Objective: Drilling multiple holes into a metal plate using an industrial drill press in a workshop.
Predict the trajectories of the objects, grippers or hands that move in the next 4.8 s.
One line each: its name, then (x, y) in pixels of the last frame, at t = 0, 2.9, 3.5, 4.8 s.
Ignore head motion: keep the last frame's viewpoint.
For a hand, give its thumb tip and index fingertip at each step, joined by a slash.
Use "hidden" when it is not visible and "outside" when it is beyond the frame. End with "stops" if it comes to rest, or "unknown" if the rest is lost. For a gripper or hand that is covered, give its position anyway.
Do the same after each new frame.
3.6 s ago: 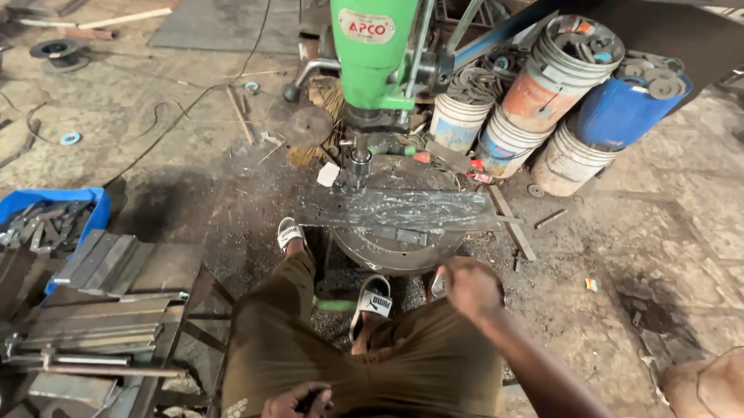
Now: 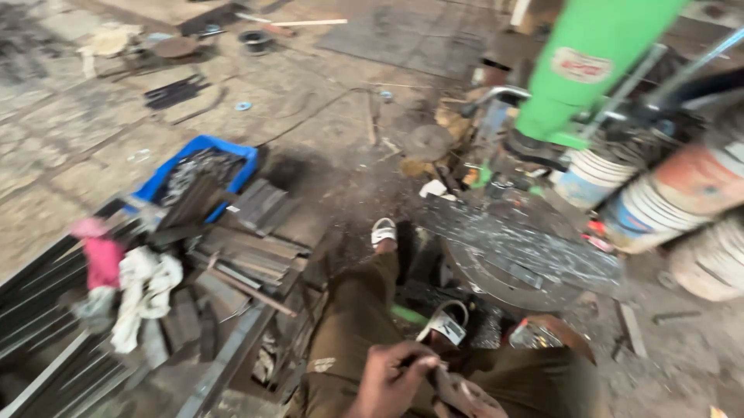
small dark flat metal strip: (446, 385) (451, 221) (447, 216) (473, 229)
small grey rectangular metal plate: (515, 271) (515, 271) (516, 278) (480, 243)
left hand: (434, 362)/(433, 360) (460, 233)/(452, 219) (442, 219)/(441, 211) (468, 248)/(463, 235)
right hand: (469, 391)/(449, 376) (483, 361)/(481, 357) (536, 300)/(543, 287) (491, 256)/(496, 249)

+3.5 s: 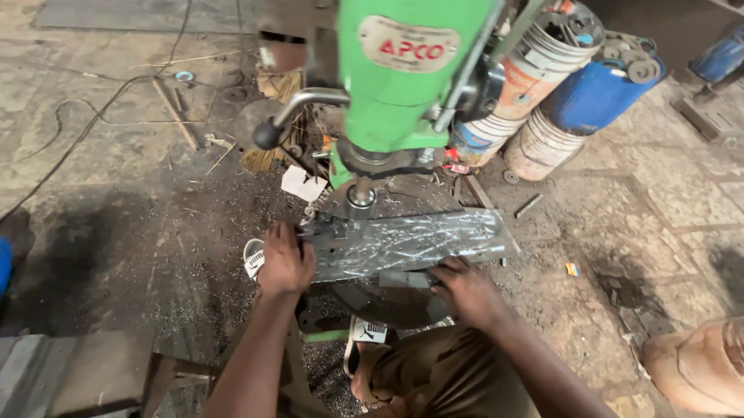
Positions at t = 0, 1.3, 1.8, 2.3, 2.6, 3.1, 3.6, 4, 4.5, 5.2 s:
small dark flat metal strip: (305, 235) (341, 238) (342, 235) (339, 236) (335, 241) stops
small grey rectangular metal plate: (406, 279) (354, 253) (353, 249) (347, 251) (345, 255) stops
left hand: (300, 241)/(295, 230) (344, 263)/(332, 249) (346, 261)/(336, 247) (338, 271)/(316, 240) (317, 271)/(302, 257) stops
right hand: (433, 289)/(434, 270) (372, 259)/(374, 246) stops

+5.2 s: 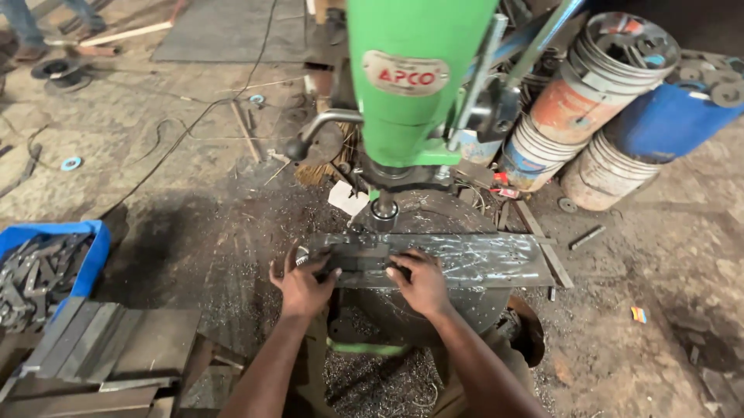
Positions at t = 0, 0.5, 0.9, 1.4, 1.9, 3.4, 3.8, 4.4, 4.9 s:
left hand: (338, 274)/(326, 258) (338, 274)/(328, 255) (336, 275)/(327, 256) (337, 274)/(327, 257) (335, 274)/(327, 258) (336, 270)/(327, 254) (346, 272)/(349, 255) (354, 268)/(350, 260) (358, 266)/(351, 255)
right hand: (389, 270)/(391, 257) (387, 271)/(389, 258) (386, 273)/(389, 260) (386, 272)/(389, 258) (386, 272)/(389, 260) (385, 272)/(390, 258) (385, 274)/(391, 260) (417, 254)/(418, 241) outside

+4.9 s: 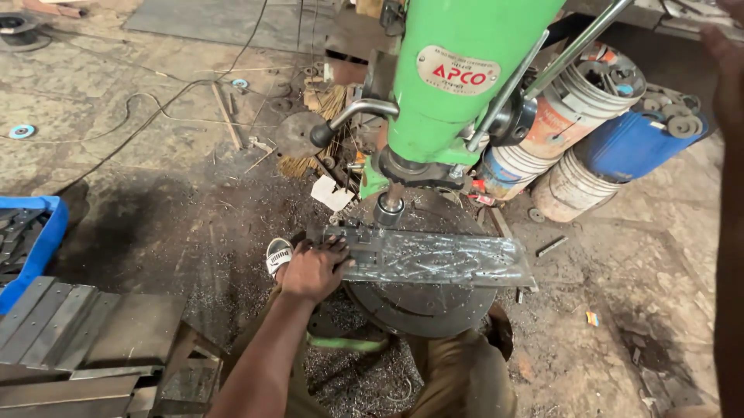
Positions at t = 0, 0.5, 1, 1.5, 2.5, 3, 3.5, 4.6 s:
steel drill press feed lever: (578, 46) (595, 55) (497, 194) (492, 171) (494, 165) hidden hidden hidden
right hand: (715, 38)/(721, 11) (652, 234)/(666, 220) (467, 230)/(491, 196) (464, 186)/(460, 177) (477, 157)/(469, 160) (476, 157)/(473, 164) (490, 142)/(482, 144) (468, 138)/(468, 132)

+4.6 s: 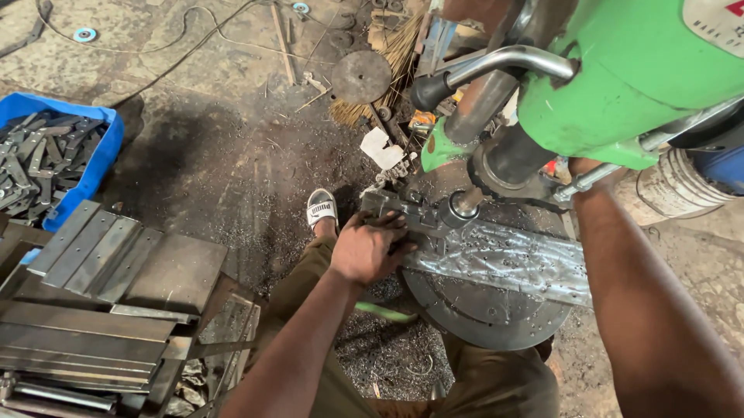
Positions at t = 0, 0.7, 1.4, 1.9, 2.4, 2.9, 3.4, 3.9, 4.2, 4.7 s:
small dark flat metal strip: (413, 226) (411, 228) (420, 219) (425, 226) (429, 228) (411, 223) (355, 368) (337, 287) (391, 234) (418, 225)
left hand: (412, 249)/(402, 228) (410, 249)/(404, 228) (415, 244)/(405, 225) (415, 247)/(404, 226) (417, 249)/(407, 229) (402, 239)/(395, 219) (367, 361)/(369, 337) (354, 291)/(347, 273) (382, 248)/(376, 231) (378, 234)/(381, 218)
right hand: (592, 118)/(593, 111) (578, 139)/(577, 138) unknown

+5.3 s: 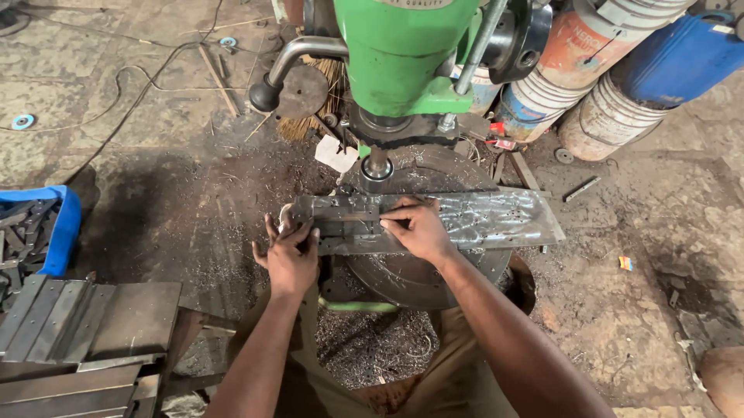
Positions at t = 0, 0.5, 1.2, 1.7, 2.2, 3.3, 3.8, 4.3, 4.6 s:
small dark flat metal strip: (346, 216) (350, 215) (364, 213) stops
left hand: (317, 232)/(316, 222) (323, 234)/(321, 226) (335, 236)/(330, 226) (338, 236)/(333, 225) stops
right hand: (382, 226)/(381, 220) (387, 225)/(387, 220) (403, 225)/(400, 218) stops

